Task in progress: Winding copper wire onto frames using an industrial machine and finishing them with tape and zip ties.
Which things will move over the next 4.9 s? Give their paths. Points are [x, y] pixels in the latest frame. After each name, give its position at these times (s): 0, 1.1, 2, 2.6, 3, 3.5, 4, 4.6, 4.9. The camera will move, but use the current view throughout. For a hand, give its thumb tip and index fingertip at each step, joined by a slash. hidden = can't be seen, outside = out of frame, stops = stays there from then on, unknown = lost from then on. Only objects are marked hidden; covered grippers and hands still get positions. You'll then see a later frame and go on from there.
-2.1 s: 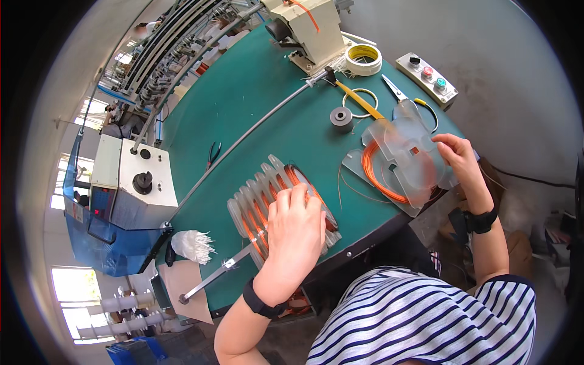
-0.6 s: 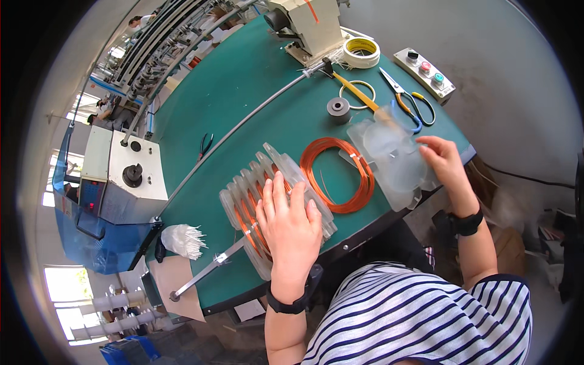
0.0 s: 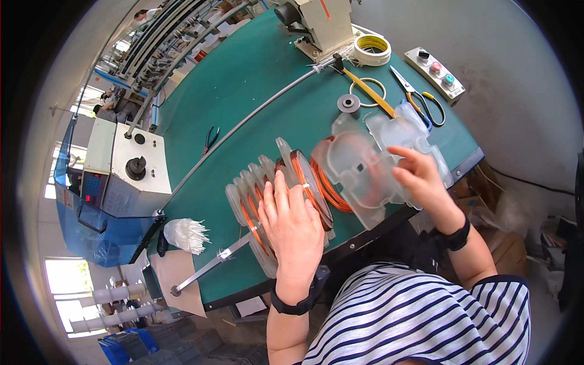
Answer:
stack of translucent plastic frames: [406, 146] [406, 146] [406, 146] [406, 146] [386, 134] [390, 140] [390, 140] [390, 140] [386, 132]
left hand: [306, 203]/[296, 190] [297, 211]/[298, 198] [290, 217]/[276, 207] [297, 233]/[297, 217] [381, 194]/[359, 160] [288, 223]/[281, 208] [260, 236]/[255, 225] [276, 227]/[263, 214] [289, 223]/[274, 208]
right hand: [394, 171]/[388, 151] [346, 183]/[339, 160] [351, 200]/[337, 178] [332, 197]/[322, 176] [423, 130]/[419, 111] [320, 232]/[294, 203] [309, 243]/[285, 214] [326, 211]/[313, 182] [417, 127]/[408, 110]

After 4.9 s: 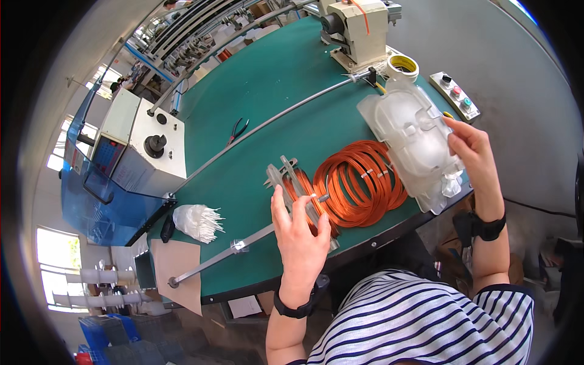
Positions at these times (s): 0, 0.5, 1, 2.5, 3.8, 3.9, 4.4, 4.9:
square metal winding shaft: [239, 246] [239, 246] [239, 246] [239, 246] [239, 246] [239, 246] [241, 254] [261, 239]
stack of translucent plastic frames: [414, 141] [418, 149] [418, 149] [412, 162] [374, 183] [371, 181] [366, 186] [321, 200]
left hand: [319, 216]/[308, 199] [316, 210]/[311, 200] [304, 216]/[304, 208] [389, 183]/[398, 173] [398, 247]/[365, 204] [396, 242]/[371, 200] [227, 240]/[237, 248] [250, 228]/[248, 215]
right hand: [443, 139]/[435, 124] [345, 232]/[322, 199] [349, 210]/[340, 181] [447, 148]/[429, 146] [403, 238]/[408, 173] [399, 227]/[408, 164] [414, 187]/[400, 159] [377, 218]/[367, 170]

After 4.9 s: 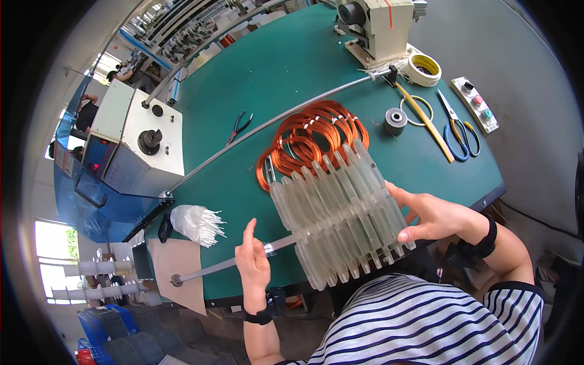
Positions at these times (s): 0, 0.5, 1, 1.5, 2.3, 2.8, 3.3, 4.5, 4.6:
square metal winding shaft: [269, 248] [270, 254] [274, 253] [278, 224] [235, 75] [226, 72] stops
stack of translucent plastic frames: [339, 217] [347, 217] [348, 215] [367, 193] [311, 33] [298, 35] stops
bundle of copper wire coils: [315, 139] [315, 139] [315, 139] [315, 139] [315, 139] [315, 139] [320, 159] [318, 168] [318, 168]
grey cylindrical collar: [394, 121] [394, 123] [410, 182] [430, 172] [376, 59] [343, 18] stops
thin tape roll: [416, 110] [416, 110] [416, 110] [416, 110] [416, 110] [416, 110] hidden [319, 135] [315, 130]
left hand: [259, 240]/[256, 221] [307, 238]/[282, 209] [282, 258]/[263, 260] [285, 230]/[263, 228] [230, 83]/[227, 81] [272, 135]/[261, 116] [343, 188]/[329, 177] [252, 39]/[249, 38] [253, 35]/[250, 33]
right hand: [397, 240]/[387, 183] [405, 134]/[391, 122] [422, 192]/[407, 169] [422, 190]/[406, 167] [364, 28]/[351, 14] [364, 95]/[361, 78] [399, 116]/[399, 110] [332, 158]/[329, 160] [327, 151]/[324, 153]

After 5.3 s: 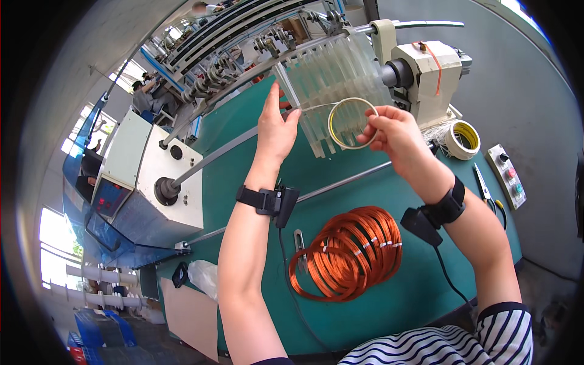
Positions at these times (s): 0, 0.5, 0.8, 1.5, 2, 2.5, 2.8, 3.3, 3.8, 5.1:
thin tape roll: [353, 123] [398, 93] [414, 122] [407, 158] [404, 162] [411, 185] [422, 210] stops
left hand: [300, 110]/[274, 81] [299, 109]/[263, 94] [301, 118]/[268, 117] [404, 147]/[401, 147] [392, 131]/[398, 135] [392, 157]/[401, 158] [373, 96]/[369, 94] [316, 39]/[312, 40] [356, 35]/[358, 38] [236, 136]/[227, 117]
right hand: [368, 121]/[363, 118] [412, 98]/[415, 103] [434, 122]/[428, 119] [394, 123]/[391, 104] [393, 119]/[392, 85] [398, 128]/[399, 90] [392, 120]/[392, 122] [401, 131]/[398, 133] [394, 65]/[383, 70] [429, 122]/[433, 129]

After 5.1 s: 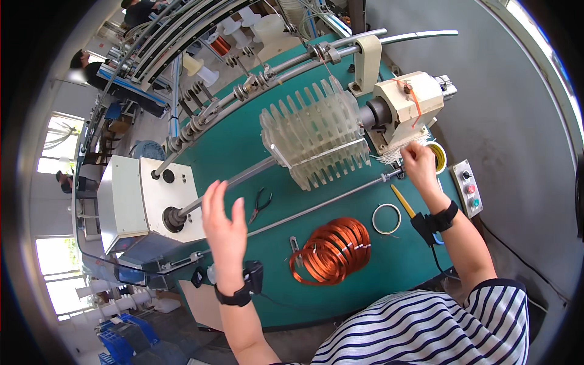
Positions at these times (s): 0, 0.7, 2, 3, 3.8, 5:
flat yellow stick: [404, 203] [438, 148] outside hidden hidden [427, 235]
blue transparent safety cover: [114, 269] [114, 272] [138, 271] [226, 211] [417, 258] [417, 258]
left hand: [236, 199]/[223, 182] [156, 266]/[149, 262] [139, 299]/[140, 287] [420, 210]/[370, 140] [349, 293]/[317, 265] [331, 258]/[324, 257]
right hand: [398, 152]/[401, 157] [448, 117]/[449, 123] outside [473, 204]/[472, 191] [461, 185]/[461, 177] [369, 218]/[371, 206]

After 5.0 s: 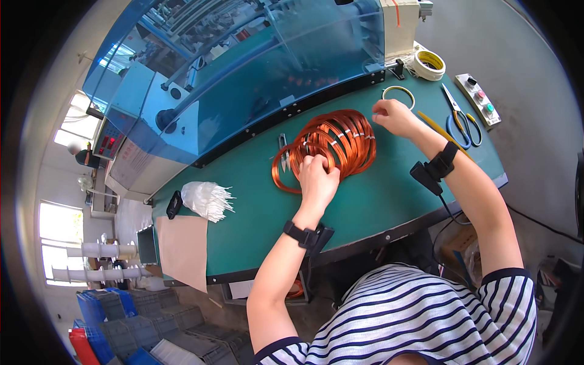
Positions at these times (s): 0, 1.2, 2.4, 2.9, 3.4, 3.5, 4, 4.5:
bundle of copper wire coils: [327, 148] [354, 190] [331, 171] [342, 180] [347, 183] [347, 182] [338, 177] [357, 192]
left hand: [331, 168]/[323, 167] [366, 220]/[357, 213] [330, 170]/[323, 161] [343, 174]/[334, 166] [345, 182]/[339, 178] [343, 183]/[336, 177] [337, 188]/[326, 179] [358, 222]/[351, 214]
right hand: [376, 116]/[378, 109] [395, 177]/[388, 172] [405, 182]/[399, 174] [394, 182]/[392, 173] [393, 184]/[391, 175] [394, 185]/[392, 176] [408, 191]/[407, 185] [416, 192]/[407, 185]

